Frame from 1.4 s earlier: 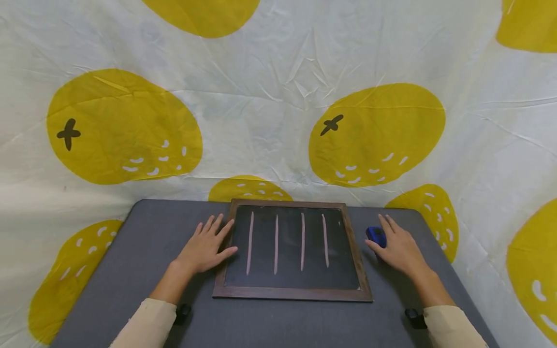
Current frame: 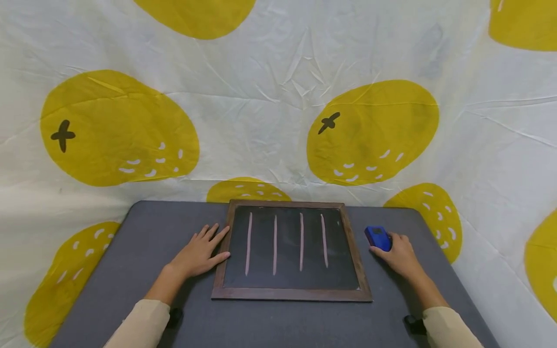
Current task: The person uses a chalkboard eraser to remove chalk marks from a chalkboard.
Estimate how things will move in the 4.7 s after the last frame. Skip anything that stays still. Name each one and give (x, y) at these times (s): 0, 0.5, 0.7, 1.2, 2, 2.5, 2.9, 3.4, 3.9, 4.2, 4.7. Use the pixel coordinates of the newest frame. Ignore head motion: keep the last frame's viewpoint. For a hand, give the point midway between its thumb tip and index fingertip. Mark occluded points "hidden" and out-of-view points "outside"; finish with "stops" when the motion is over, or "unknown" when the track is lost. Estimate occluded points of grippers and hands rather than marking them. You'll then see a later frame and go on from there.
blue chalkboard eraser: (381, 242) (381, 242) (380, 241) (375, 234) (342, 245) (333, 263) (332, 266) (329, 251) (325, 225) (323, 217) (323, 213)
right hand: (388, 242) (388, 242) (388, 241) (380, 235) (346, 245) (336, 263) (335, 265) (334, 250) (330, 224) (329, 215) (329, 212)

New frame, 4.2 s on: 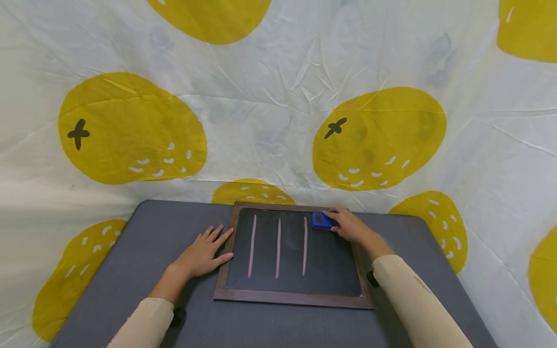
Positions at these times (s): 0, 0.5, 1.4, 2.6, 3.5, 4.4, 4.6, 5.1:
blue chalkboard eraser: (327, 221) (327, 217) (329, 232) (337, 283) (334, 263) (327, 221) stops
right hand: (333, 220) (333, 217) (335, 232) (342, 285) (338, 263) (332, 221) stops

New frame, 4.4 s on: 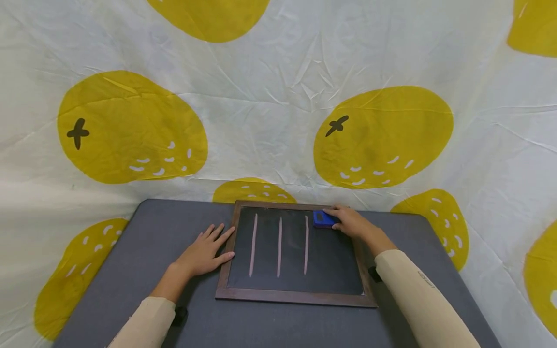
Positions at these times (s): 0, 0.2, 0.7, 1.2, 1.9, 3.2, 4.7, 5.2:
blue chalkboard eraser: (328, 219) (328, 216) (327, 216) (329, 228) (333, 257) (316, 276) (303, 228) (303, 214)
right hand: (333, 219) (333, 215) (333, 215) (335, 227) (339, 258) (319, 276) (307, 228) (308, 215)

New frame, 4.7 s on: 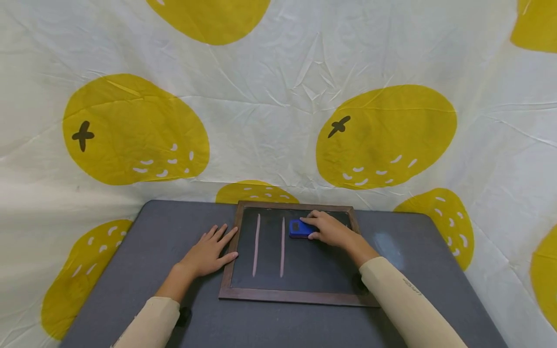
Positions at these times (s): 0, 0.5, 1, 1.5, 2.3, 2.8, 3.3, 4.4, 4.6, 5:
blue chalkboard eraser: (305, 229) (306, 215) (305, 215) (307, 229) (309, 275) (309, 283) (309, 263) (306, 217) stops
right hand: (310, 229) (310, 216) (310, 215) (311, 230) (313, 276) (314, 284) (313, 265) (311, 217) stops

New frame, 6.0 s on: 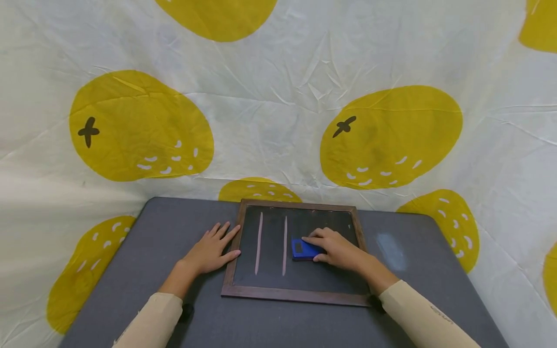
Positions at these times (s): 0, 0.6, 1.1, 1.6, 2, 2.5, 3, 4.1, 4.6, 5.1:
blue chalkboard eraser: (309, 249) (307, 274) (296, 276) (288, 272) (285, 264) (284, 244) (286, 222) (289, 220) (289, 241) (290, 271)
right hand: (313, 250) (310, 275) (299, 278) (291, 274) (288, 265) (288, 245) (292, 222) (294, 220) (294, 243) (293, 273)

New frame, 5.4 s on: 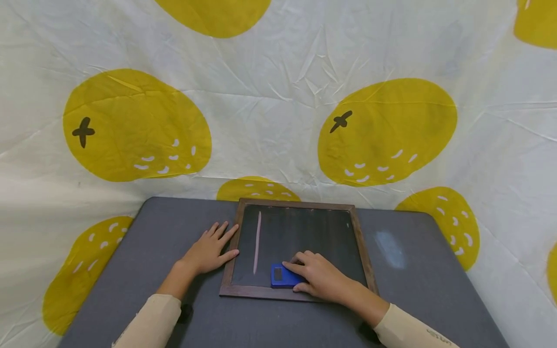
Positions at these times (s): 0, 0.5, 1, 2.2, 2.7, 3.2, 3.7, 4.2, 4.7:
blue chalkboard eraser: (290, 276) (289, 270) (288, 248) (287, 212) (288, 212) (287, 222) (285, 241) (285, 263) (284, 270)
right hand: (292, 278) (292, 272) (291, 249) (292, 212) (292, 213) (291, 223) (289, 243) (289, 265) (287, 272)

